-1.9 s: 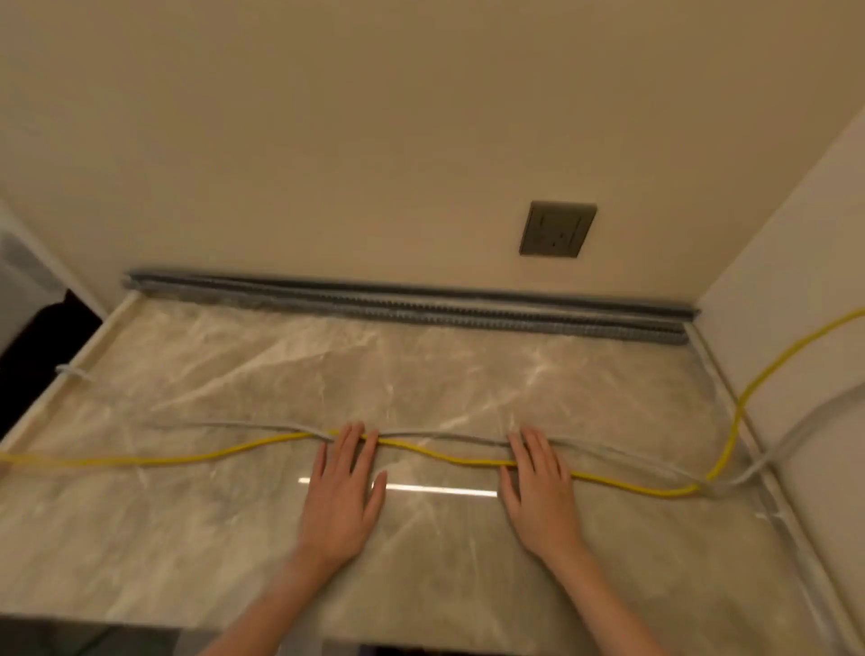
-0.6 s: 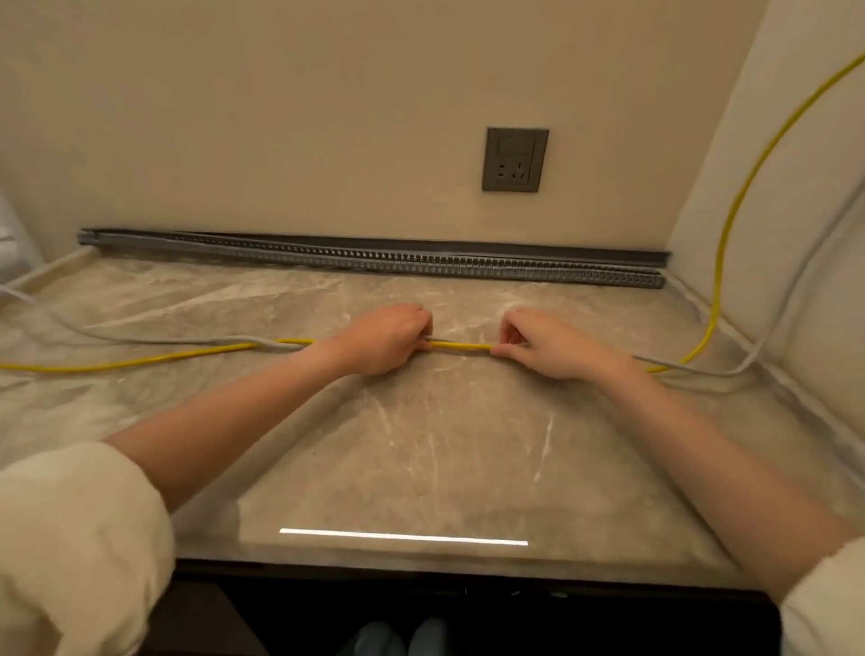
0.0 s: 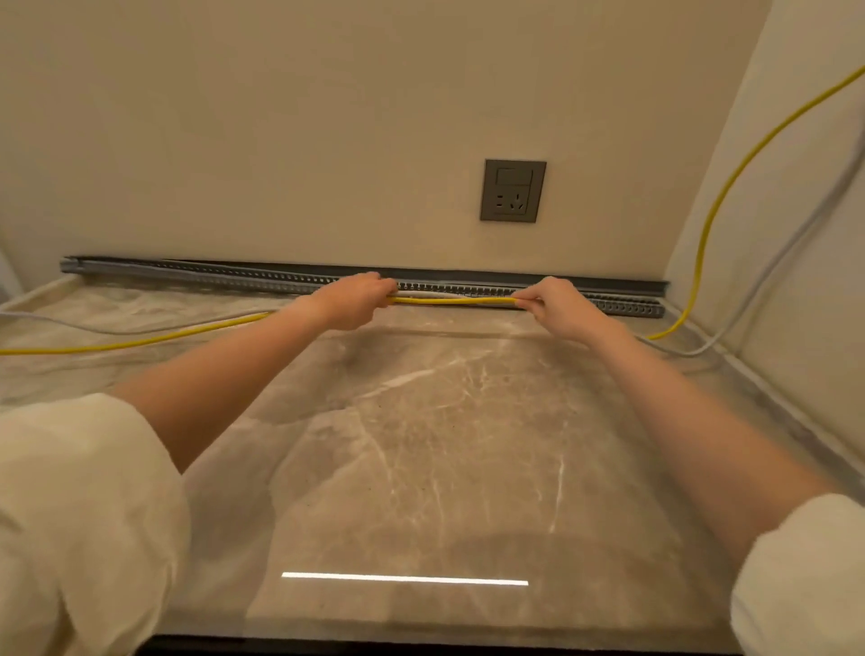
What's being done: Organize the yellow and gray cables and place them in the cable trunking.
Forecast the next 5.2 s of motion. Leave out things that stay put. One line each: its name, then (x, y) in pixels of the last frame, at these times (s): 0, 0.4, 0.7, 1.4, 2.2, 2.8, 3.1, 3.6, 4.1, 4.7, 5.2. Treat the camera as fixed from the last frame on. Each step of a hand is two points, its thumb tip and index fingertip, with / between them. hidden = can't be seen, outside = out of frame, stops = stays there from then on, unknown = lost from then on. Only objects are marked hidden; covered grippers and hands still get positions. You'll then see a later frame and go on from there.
yellow and gray cables: (454, 299) (442, 307) (430, 312) (432, 311) (438, 313) (446, 313) (435, 313) (433, 312) (442, 265) (448, 290) (447, 293)
left hand: (367, 300)/(383, 297) (367, 295)/(366, 295) (375, 308)/(365, 311) (113, 310)/(38, 325) (161, 288)/(127, 280) (391, 307)/(393, 294) (474, 329)/(479, 299) (459, 308)/(455, 310) (464, 262)/(463, 265) (459, 290)/(463, 293) (471, 289)/(470, 289)
right hand: (519, 301)/(512, 297) (508, 308)/(509, 318) (505, 321)/(502, 314) (329, 329)/(344, 294) (332, 301)/(327, 287) (529, 328)/(531, 317) (610, 336)/(604, 317) (619, 325)/(615, 324) (632, 286)/(620, 286) (621, 303)/(616, 303) (619, 306)/(608, 296)

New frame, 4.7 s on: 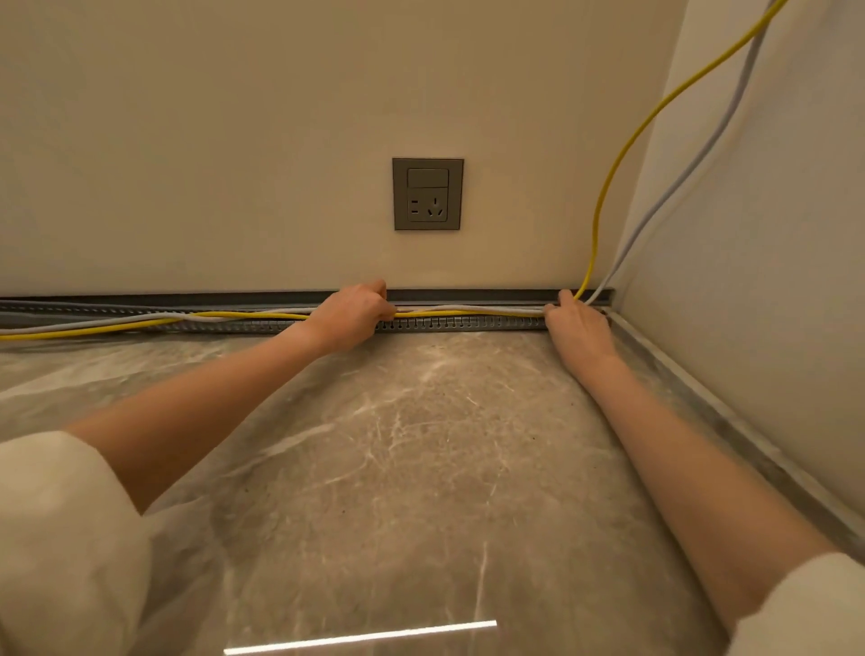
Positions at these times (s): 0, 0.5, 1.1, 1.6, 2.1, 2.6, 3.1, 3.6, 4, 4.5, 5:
left hand: (378, 312)/(385, 315) (392, 310)/(392, 310) (460, 322)/(475, 310) (455, 320)/(472, 309) (458, 320)/(473, 310) (456, 321)/(475, 312) (427, 320)/(452, 294) (280, 321)/(288, 297) (223, 308)/(229, 305) (200, 316)/(214, 313) (208, 316)/(218, 306)
right hand: (563, 317)/(558, 316) (562, 320)/(550, 309) (559, 320)/(551, 315) (566, 326)/(562, 318) (588, 328)/(588, 305) (597, 329)/(603, 303) (528, 320)/(521, 306) (398, 331)/(388, 319) (323, 325)/(314, 320) (300, 322)/(294, 318) (304, 323)/(295, 319)

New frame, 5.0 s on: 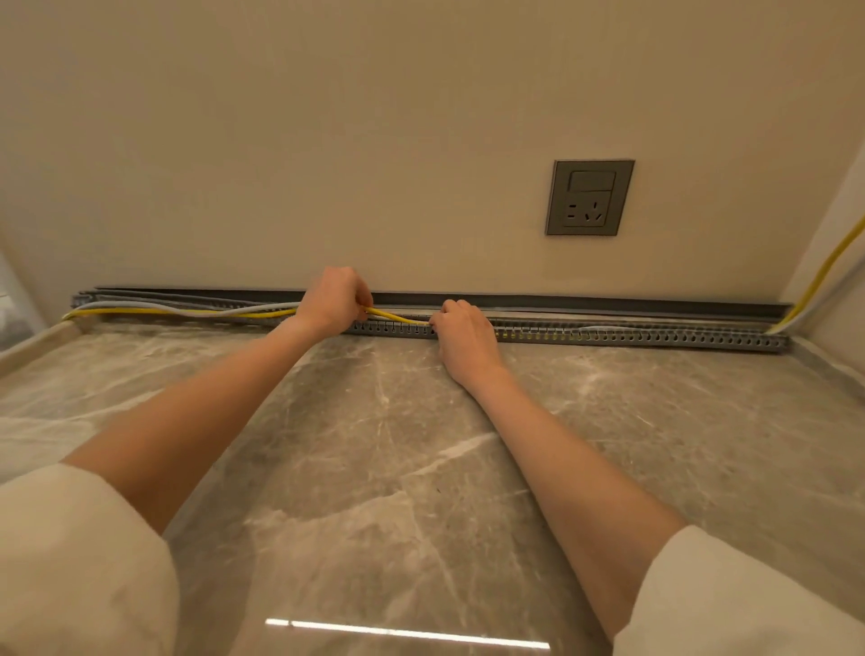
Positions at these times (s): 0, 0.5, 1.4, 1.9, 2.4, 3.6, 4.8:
yellow and gray cables: (493, 327) (495, 330) (474, 325) (468, 328) (469, 329) (476, 329) (459, 327)
left hand: (360, 314)/(367, 305) (360, 318)/(367, 311) (306, 325)/(332, 314) (267, 306)/(271, 289) (238, 304)/(242, 302) (242, 300)/(242, 301) (207, 331)/(221, 299)
right hand: (449, 326)/(437, 322) (450, 327)/(435, 320) (358, 309)/(362, 304) (352, 309)/(348, 308) (363, 320)/(337, 303) (357, 325)/(335, 309) (247, 321)/(244, 311)

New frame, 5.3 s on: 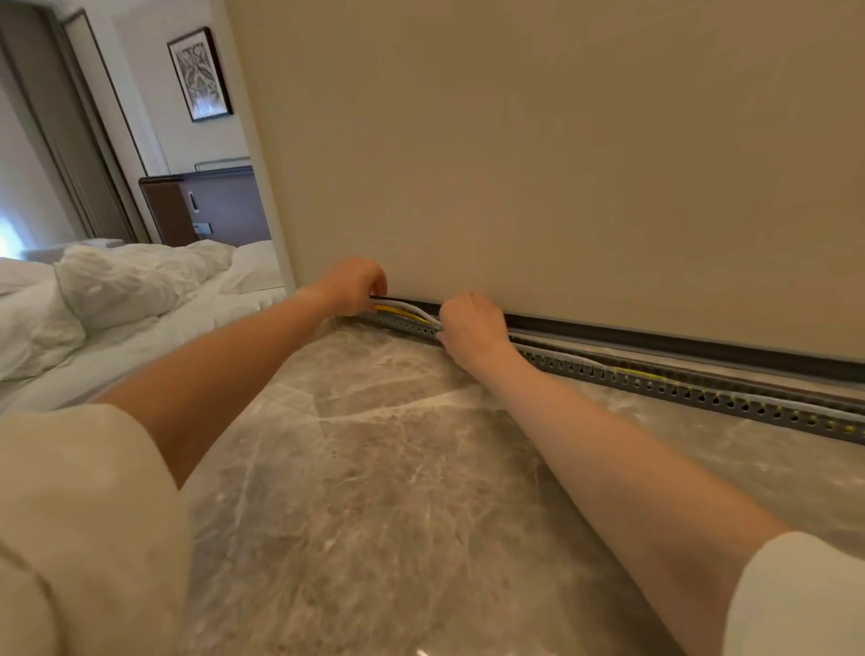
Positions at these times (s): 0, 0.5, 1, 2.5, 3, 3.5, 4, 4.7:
yellow and gray cables: (696, 387) (643, 377) (619, 368) (601, 367) (595, 368) stops
left hand: (375, 307)/(381, 290) (370, 305)/(374, 295) (349, 311)/(352, 303) (333, 294)/(341, 287) (333, 296)/(337, 294) (328, 306)/(321, 297) (323, 284)/(325, 287) (332, 305)/(325, 308)
right hand: (446, 327)/(451, 318) (412, 306)/(414, 306) (414, 314)/(410, 316) (414, 318)/(408, 315) (415, 318)/(408, 314) (415, 318)/(408, 315) (414, 318)/(408, 315) (412, 326)/(399, 314)

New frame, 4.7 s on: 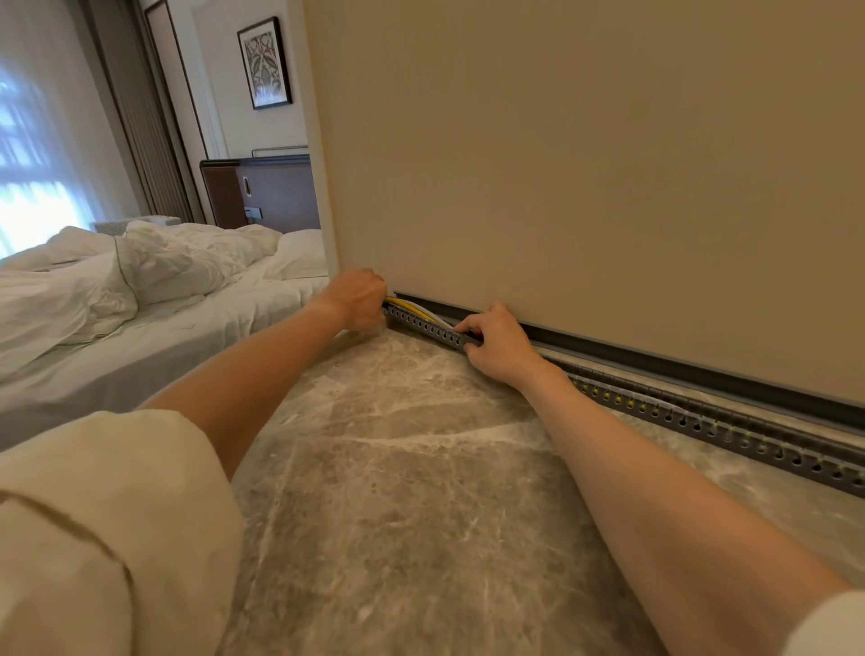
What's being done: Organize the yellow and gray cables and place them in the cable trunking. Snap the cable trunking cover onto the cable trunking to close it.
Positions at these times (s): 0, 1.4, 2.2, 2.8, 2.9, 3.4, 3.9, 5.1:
yellow and gray cables: (676, 413) (697, 422) outside stops
gray slotted cable trunking: (595, 392) (607, 390) (752, 434) (828, 467) stops
long gray trunking cover: (605, 352) (605, 352) (605, 352) (605, 352) (822, 405) (793, 395) (789, 394) (838, 414)
left hand: (379, 307)/(370, 309) (409, 327)/(401, 316) (465, 315)/(472, 298) outside outside outside outside (858, 420)/outside
right hand: (464, 339)/(450, 324) (466, 345)/(454, 328) (678, 390)/(640, 350) outside outside outside outside outside

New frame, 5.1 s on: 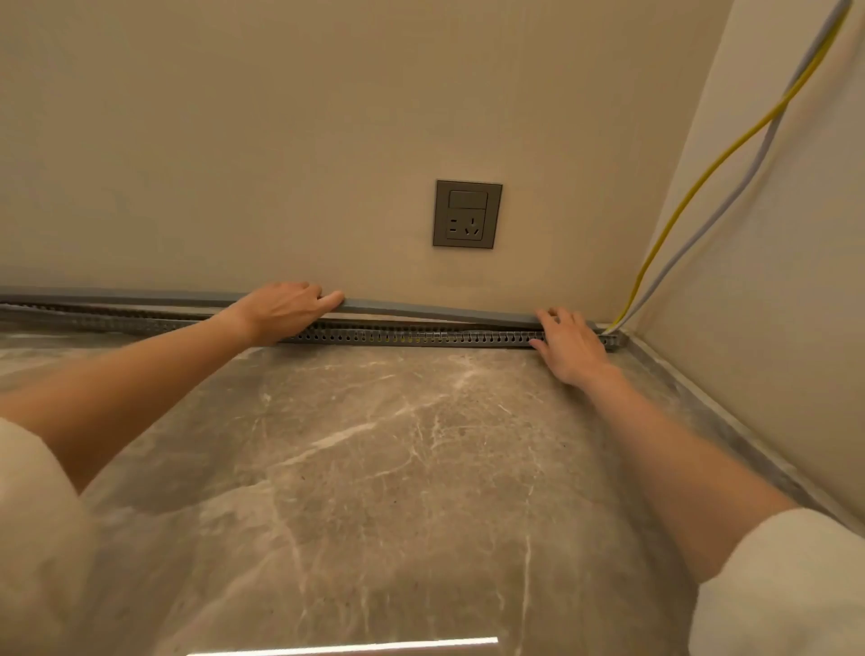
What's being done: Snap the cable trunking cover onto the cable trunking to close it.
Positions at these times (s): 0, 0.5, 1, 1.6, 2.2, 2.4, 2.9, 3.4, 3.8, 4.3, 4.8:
left hand: (309, 302)/(334, 292) (350, 321)/(333, 312) (349, 308)/(334, 298) (472, 335)/(454, 318) (501, 338)/(473, 334) (497, 329)/(479, 320) (525, 335)/(511, 330) (562, 324)/(551, 325) (550, 329)/(539, 311) (558, 319)/(541, 325) (565, 343)/(558, 328)
right hand: (532, 337)/(540, 308) (538, 330)/(546, 325) (542, 333)/(545, 315) (542, 332)/(544, 318) (629, 345)/(620, 347) (590, 342)/(588, 331) (575, 340)/(582, 329) (579, 336)/(583, 327) (582, 339)/(584, 329) (598, 324)/(582, 324) (601, 322)/(584, 324)

